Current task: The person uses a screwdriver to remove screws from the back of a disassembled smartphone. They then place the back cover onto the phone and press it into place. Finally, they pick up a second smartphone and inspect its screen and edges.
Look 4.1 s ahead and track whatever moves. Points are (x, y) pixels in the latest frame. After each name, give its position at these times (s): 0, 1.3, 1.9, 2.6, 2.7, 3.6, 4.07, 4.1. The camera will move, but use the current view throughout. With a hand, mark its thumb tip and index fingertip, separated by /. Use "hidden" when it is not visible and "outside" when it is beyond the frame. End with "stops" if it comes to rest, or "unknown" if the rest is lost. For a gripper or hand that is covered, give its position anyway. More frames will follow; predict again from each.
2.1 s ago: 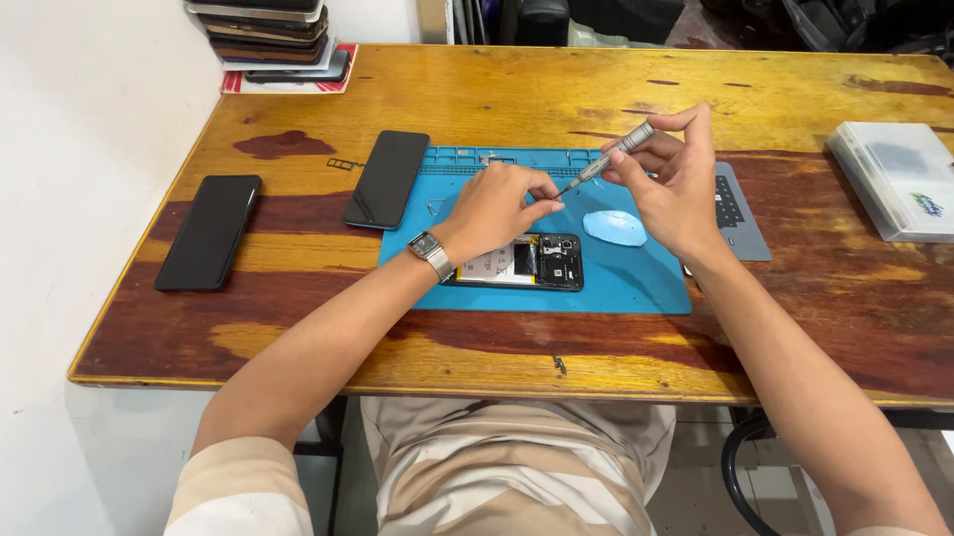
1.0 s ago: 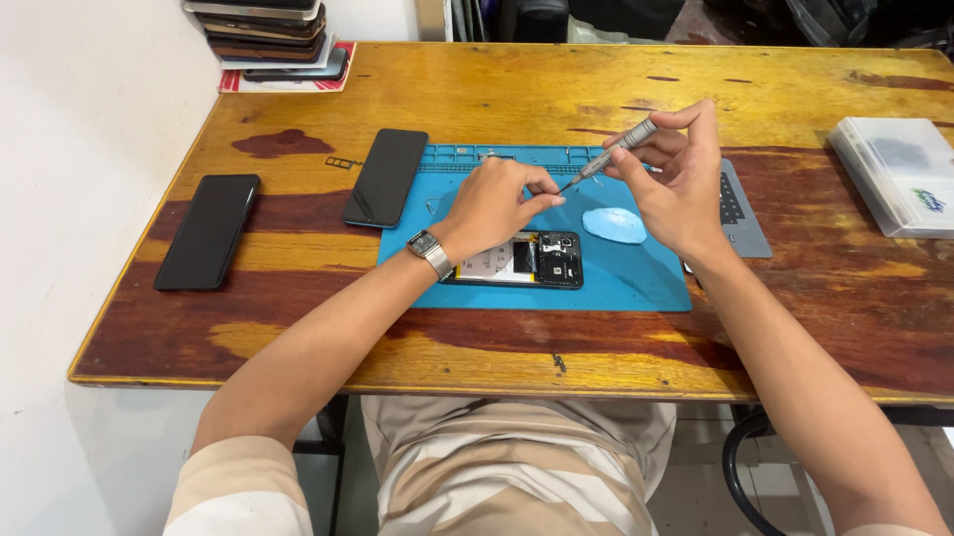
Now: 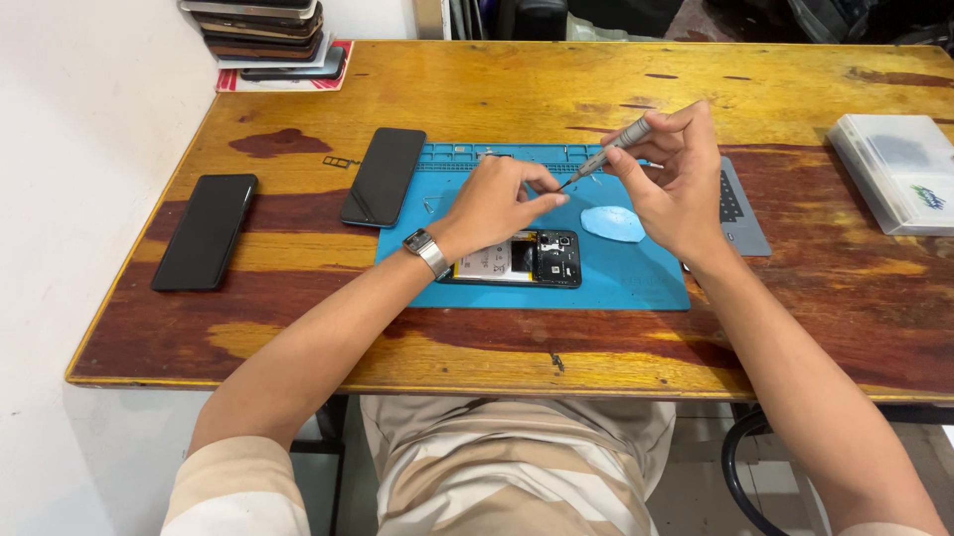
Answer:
silver precision screwdriver: (608, 152) (573, 220) (568, 224) stops
left hand: (561, 202)/(558, 196) (540, 271)/(549, 277) (537, 271)/(548, 275) (532, 273)/(545, 275) (532, 271)/(547, 272) (503, 189)/(509, 176) (512, 185)/(510, 186) (513, 185)/(511, 187)
right hand: (612, 148)/(654, 130) (575, 221)/(584, 180) (571, 228)/(578, 196) (582, 253)/(573, 218) (583, 248)/(575, 217) (587, 245)/(575, 208) stops

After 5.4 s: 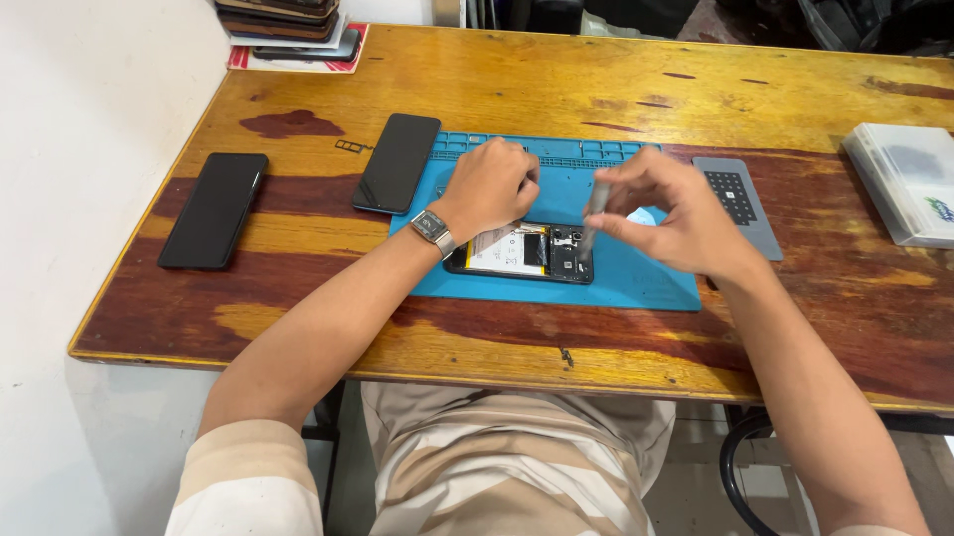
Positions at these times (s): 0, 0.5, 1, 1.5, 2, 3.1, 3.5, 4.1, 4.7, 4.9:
silver precision screwdriver: (593, 217) (644, 150) (642, 148) (636, 153) (635, 153) (625, 155) (624, 154) (625, 154) (604, 182) (591, 197)
left hand: (529, 183)/(526, 185) (563, 193)/(579, 181) (564, 195)/(571, 182) (566, 195)/(563, 187) (565, 195)/(563, 187) (572, 196)/(566, 190) (575, 197)/(565, 192) (584, 196)/(567, 194) (587, 171)/(557, 247) (582, 180)/(552, 258)
right hand: (596, 222)/(601, 186) (648, 141)/(683, 118) (647, 142)/(682, 118) (640, 148)/(674, 124) (642, 148)/(676, 124) (631, 151)/(672, 127) (631, 151)/(671, 128) (628, 153)/(667, 130) (606, 180)/(629, 136) (592, 196)/(612, 151)

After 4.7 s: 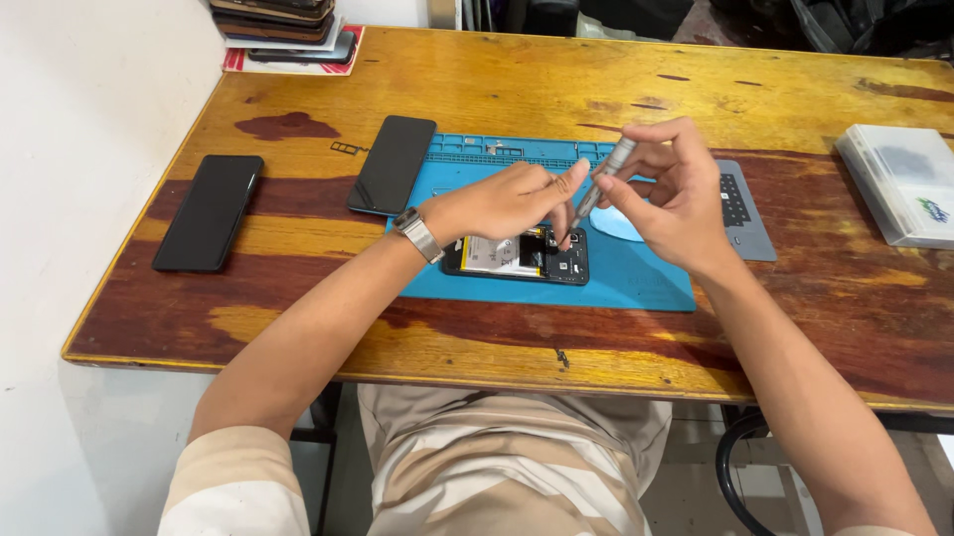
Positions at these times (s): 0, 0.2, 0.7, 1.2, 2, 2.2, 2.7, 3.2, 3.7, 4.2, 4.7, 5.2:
silver precision screwdriver: (601, 183) (587, 198) (576, 211) (570, 216) (565, 221) (562, 222) (565, 223) (567, 222) (572, 221) (572, 221) (572, 218) (595, 186)
left hand: (583, 172)/(554, 247) (579, 181)/(549, 259) (568, 180)/(543, 269) (565, 180)/(540, 269) (551, 170)/(518, 219) (551, 171)/(517, 220) (552, 169)/(522, 219) (518, 156)/(519, 149) (505, 173)/(511, 170) (499, 171)/(515, 173) (499, 174)/(507, 174) (513, 180)/(507, 177)
right hand: (602, 180)/(625, 137) (589, 197)/(609, 152) (577, 215)/(587, 172) (575, 220)/(579, 182) (577, 237)/(573, 201) (579, 247)/(571, 201) (581, 244)/(571, 198) (584, 235)/(578, 196) (586, 239)/(580, 194) (588, 243)/(585, 201) (578, 237)/(578, 182) (593, 198)/(613, 145)

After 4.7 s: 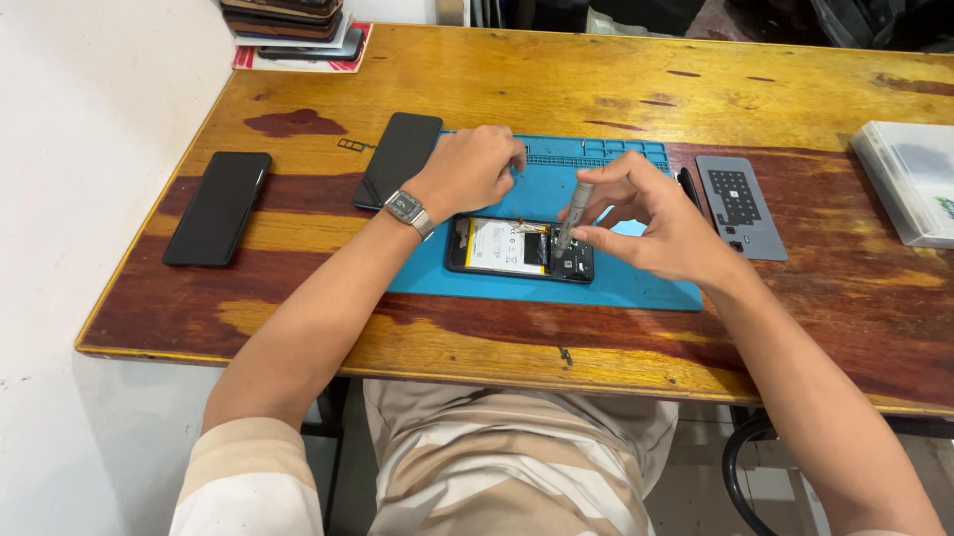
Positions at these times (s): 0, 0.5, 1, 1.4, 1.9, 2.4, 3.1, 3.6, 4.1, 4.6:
silver precision screwdriver: (574, 216) (598, 184) (614, 165) (618, 154) (598, 157) (596, 157) (600, 152) stops
left hand: (503, 172)/(510, 171) (516, 178)/(511, 175) (533, 187)/(530, 187) (527, 193)/(530, 187) (534, 193)/(527, 188) (535, 196)/(527, 189) (552, 197)/(548, 174) (553, 194)/(543, 186) (554, 194)/(545, 186) (569, 198)/(554, 192)
right hand: (580, 235)/(580, 180) (595, 196)/(616, 141) (610, 167)/(638, 119) (620, 151)/(654, 123) (601, 161)/(629, 134) (600, 161)/(629, 134) (604, 154)/(642, 127) (604, 157)/(645, 129) (603, 158)/(642, 131) (608, 158)/(641, 120)

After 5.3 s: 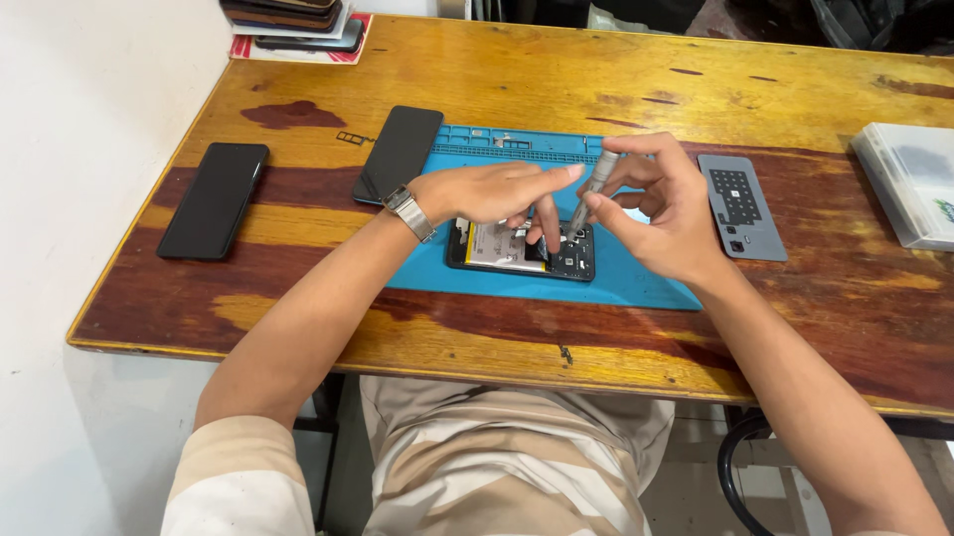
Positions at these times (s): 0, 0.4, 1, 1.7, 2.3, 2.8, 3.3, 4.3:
silver precision screwdriver: (590, 192) (614, 176) (620, 169) (573, 184) (536, 168) (536, 174) (544, 170) (596, 140)
opened smartphone with exposed battery: (520, 247) (520, 247) (529, 249) (561, 248) stops
left hand: (577, 173)/(552, 248) (541, 261)/(544, 216) (535, 283)/(544, 222) (515, 185)/(519, 195) (460, 194)/(480, 198) (484, 227)/(488, 215) (510, 229)/(506, 217) (519, 197)/(515, 193)
right hand: (591, 200)/(608, 144) (611, 173)/(631, 127) (619, 163)/(647, 118) (578, 191)/(608, 139) (540, 169)/(566, 128) (537, 178)/(558, 136) (544, 171)/(571, 128) (599, 138)/(650, 105)

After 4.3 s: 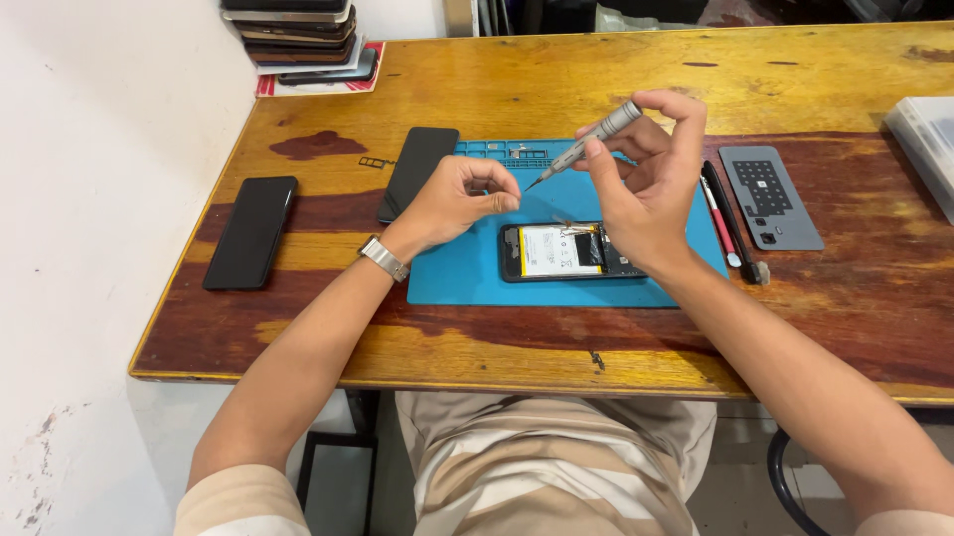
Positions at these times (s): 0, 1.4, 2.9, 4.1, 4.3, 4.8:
silver precision screwdriver: (586, 144) (570, 155) (532, 182) (513, 187) (513, 188) (505, 184)
left hand: (520, 205)/(517, 201) (522, 204)/(516, 202) (507, 174)/(507, 216) (502, 174)/(498, 208) (503, 174)/(498, 217) (502, 171)/(478, 215)
right hand: (589, 142)/(634, 106) (571, 159)/(615, 124) (536, 183)/(553, 149) (523, 210)/(515, 150) (525, 208)/(519, 155) (499, 209)/(506, 150)

